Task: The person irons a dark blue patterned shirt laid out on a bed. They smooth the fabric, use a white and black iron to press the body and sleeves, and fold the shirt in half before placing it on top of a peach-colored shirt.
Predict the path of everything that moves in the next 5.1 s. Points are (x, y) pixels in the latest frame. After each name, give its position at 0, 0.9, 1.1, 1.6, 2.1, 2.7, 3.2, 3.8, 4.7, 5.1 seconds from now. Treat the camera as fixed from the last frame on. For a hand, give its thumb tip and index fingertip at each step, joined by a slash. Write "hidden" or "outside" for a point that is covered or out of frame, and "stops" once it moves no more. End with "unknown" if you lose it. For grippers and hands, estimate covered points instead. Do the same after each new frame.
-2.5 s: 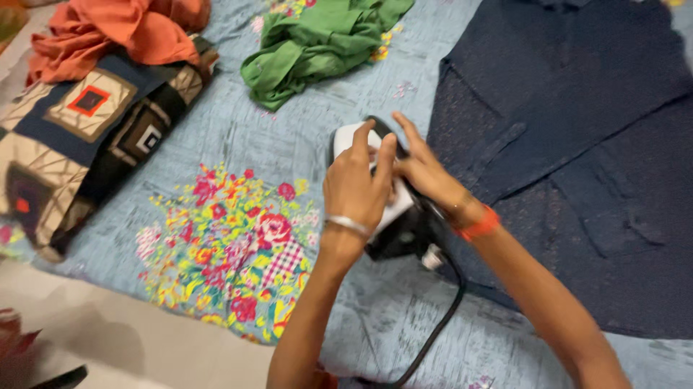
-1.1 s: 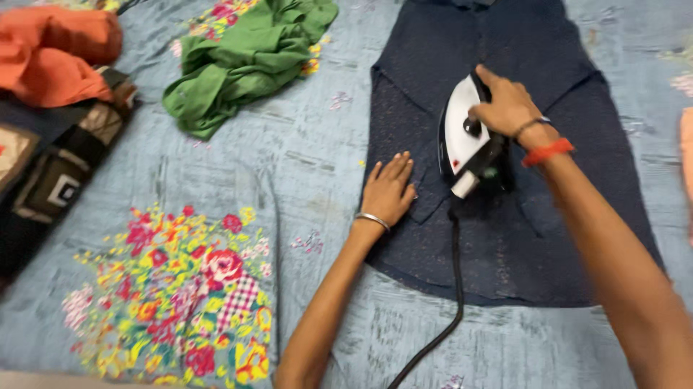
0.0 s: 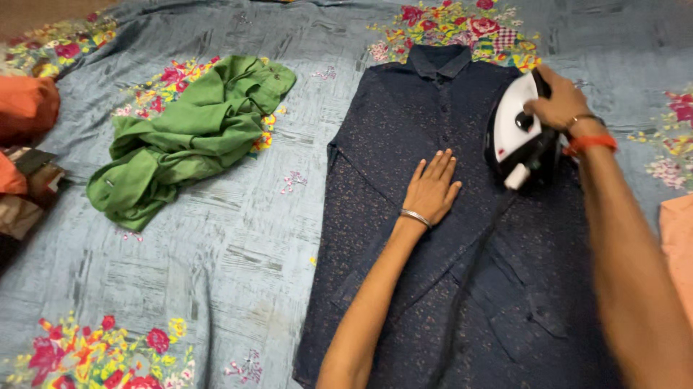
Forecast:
white and black iron: (523, 130) (560, 182) (551, 147) (546, 181) (520, 188) (476, 201) (445, 212) (409, 251) (434, 306) (389, 302)
left hand: (458, 184)/(452, 157) (470, 191)/(455, 155) (467, 190)/(453, 154) (469, 194)/(451, 153) (434, 159)/(435, 145) (384, 278)/(377, 239) (374, 285)/(371, 251) (353, 310)/(350, 276) (349, 323)/(355, 299) (350, 324)/(354, 302)
right hand: (528, 108)/(539, 71) (566, 162)/(574, 114) (556, 123)/(566, 79) (554, 160)/(551, 113) (524, 162)/(531, 114) (478, 176)/(490, 128) (444, 190)/(459, 140) (405, 231)/(406, 173) (440, 307)/(418, 244) (385, 298)/(357, 238)

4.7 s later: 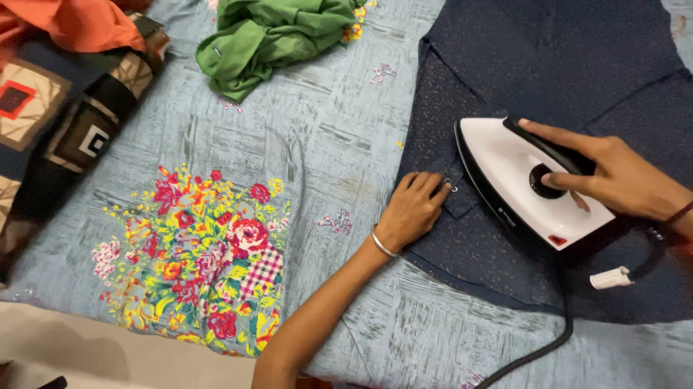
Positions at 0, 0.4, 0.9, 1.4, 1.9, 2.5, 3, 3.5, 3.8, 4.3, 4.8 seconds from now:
white and black iron: (536, 186) (499, 172) (496, 168) (512, 182) (564, 166) (624, 118) (661, 161) (576, 178) (338, 183) (285, 192) (284, 190)
dark blue patterned shirt: (558, 124) (558, 124) (558, 124) (558, 124) (558, 124) (558, 124) (558, 124) (558, 124) (558, 124) (558, 124) (537, 149)
left hand: (439, 207)/(449, 185) (441, 206)/(449, 186) (439, 206)/(446, 188) (437, 208)/(445, 189) (465, 164)/(467, 144) (490, 224)/(485, 204) (469, 290)/(469, 285) (462, 243)/(464, 247) (401, 192)/(357, 139) (353, 197)/(321, 171) (492, 273)/(493, 260)
right hand: (544, 185)/(527, 128) (497, 169)/(475, 113) (496, 158)/(479, 107) (516, 165)/(518, 107) (568, 144)/(588, 86) (650, 97)/(692, 52) (683, 134)/outside (596, 158)/(651, 99) (381, 163)/(366, 152) (325, 180)/(322, 170) (525, 290)/(530, 271)

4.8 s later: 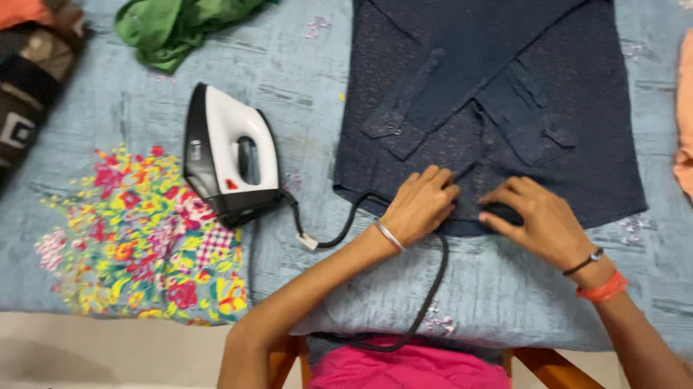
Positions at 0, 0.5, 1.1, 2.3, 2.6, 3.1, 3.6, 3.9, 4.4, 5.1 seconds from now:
white and black iron: (232, 155) (232, 155) (232, 155) (232, 155) (232, 155) (235, 162) (235, 164) (305, 132) (547, 78) (522, 9)
left hand: (452, 209)/(452, 196) (462, 230)/(461, 221) (417, 196)/(421, 182) (344, 174)/(328, 142) (310, 156)/(282, 130) (302, 144)/(281, 137) (305, 129)/(260, 111) (356, 105)/(325, 76) (481, 55)/(483, 34) (464, 83)/(463, 52)
right hand: (483, 218)/(486, 200) (505, 233)/(504, 224) (488, 226)/(477, 214) (356, 206)/(348, 164) (331, 191)/(325, 165) (285, 177)/(280, 157) (274, 158)/(274, 138) (336, 105)/(336, 91) (558, 65)/outside outside

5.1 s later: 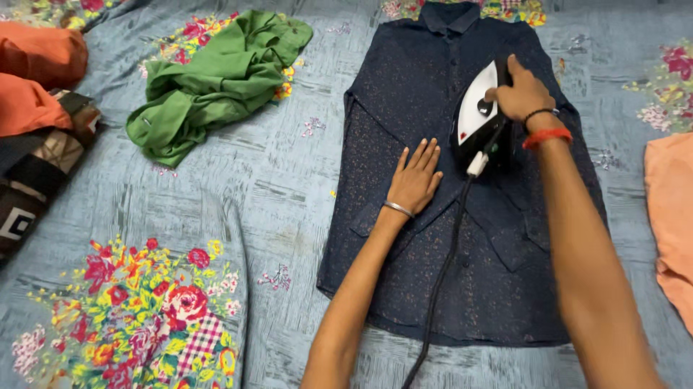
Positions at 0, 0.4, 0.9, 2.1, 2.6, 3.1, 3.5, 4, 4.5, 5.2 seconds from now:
white and black iron: (484, 117) (495, 150) (510, 91) (525, 116) (521, 92) (517, 100) (510, 110) (468, 140) (448, 169) (319, 199)
left hand: (438, 174)/(436, 147) (446, 150)/(438, 149) (458, 154)/(457, 132) (470, 140)/(469, 114) (465, 140)/(468, 117) (463, 140)/(465, 116) (452, 156)/(453, 143) (403, 228)/(396, 194) (394, 233)/(383, 200) (334, 225)/(323, 192)
right hand: (486, 100)/(514, 56) (497, 140)/(521, 95) (513, 78)/(542, 33) (529, 109)/(550, 64) (527, 83)/(544, 50) (519, 89)/(542, 43) (511, 95)/(540, 46) (464, 122)/(486, 73) (446, 156)/(473, 106) (333, 196)/(338, 141)

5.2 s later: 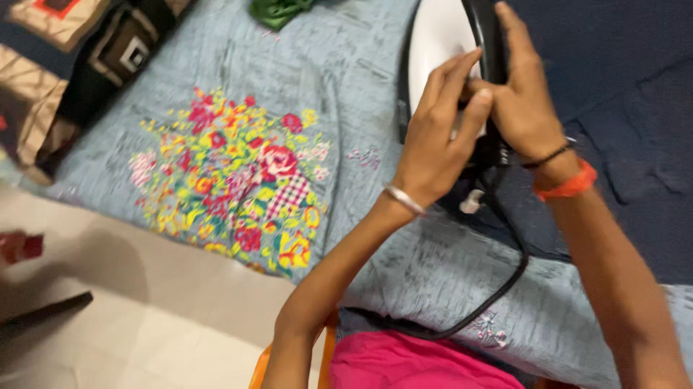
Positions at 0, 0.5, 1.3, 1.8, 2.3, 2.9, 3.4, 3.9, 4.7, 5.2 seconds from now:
white and black iron: (453, 76) (323, 125) stops
dark blue patterned shirt: (601, 113) (601, 113) (601, 113) (601, 113) (601, 113) (601, 113) (557, 109) (550, 106) (575, 106) outside
left hand: (481, 97)/(471, 61) (395, 117)/(357, 91) (426, 125)/(394, 108) (619, 151)/(601, 121) outside outside outside outside outside outside
right hand: (467, 77)/outside (342, 131)/(341, 105) (417, 121)/(409, 106) (636, 156)/(645, 136) outside outside outside outside outside outside

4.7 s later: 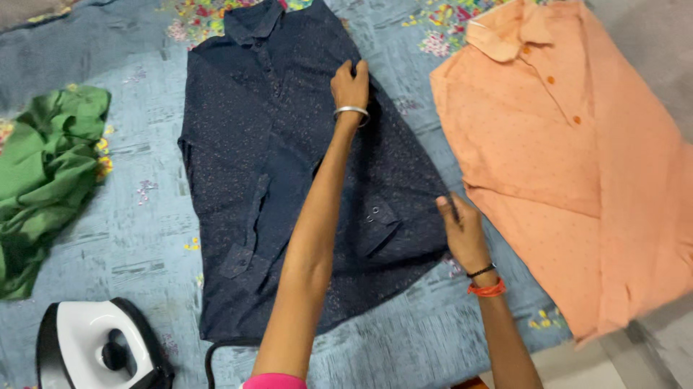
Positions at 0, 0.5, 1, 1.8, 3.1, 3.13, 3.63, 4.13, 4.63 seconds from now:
dark blue patterned shirt: (303, 173) (449, 194) (621, 231) (600, 181) (629, 150) (629, 149) (632, 150) (616, 163) (623, 148)
peach-colored shirt: (563, 162) (563, 162) hidden hidden (530, 154) (524, 155) (504, 149) (519, 131) (502, 125)
left hand: (364, 60)/(352, 60) (518, 38)/(509, 53) outside (492, 138)/(469, 118) (470, 81)/(462, 70) (455, 79)/(447, 71) (467, 96)/(443, 69) (457, 96)/(443, 98) (479, 154)/(490, 111)
right hand: (443, 198)/(447, 203) (643, 217)/(654, 203) outside (515, 272)/(532, 260) (680, 107)/(659, 98) (679, 104)/(656, 95) (525, 101)/(515, 60) outside (527, 77)/(536, 56)

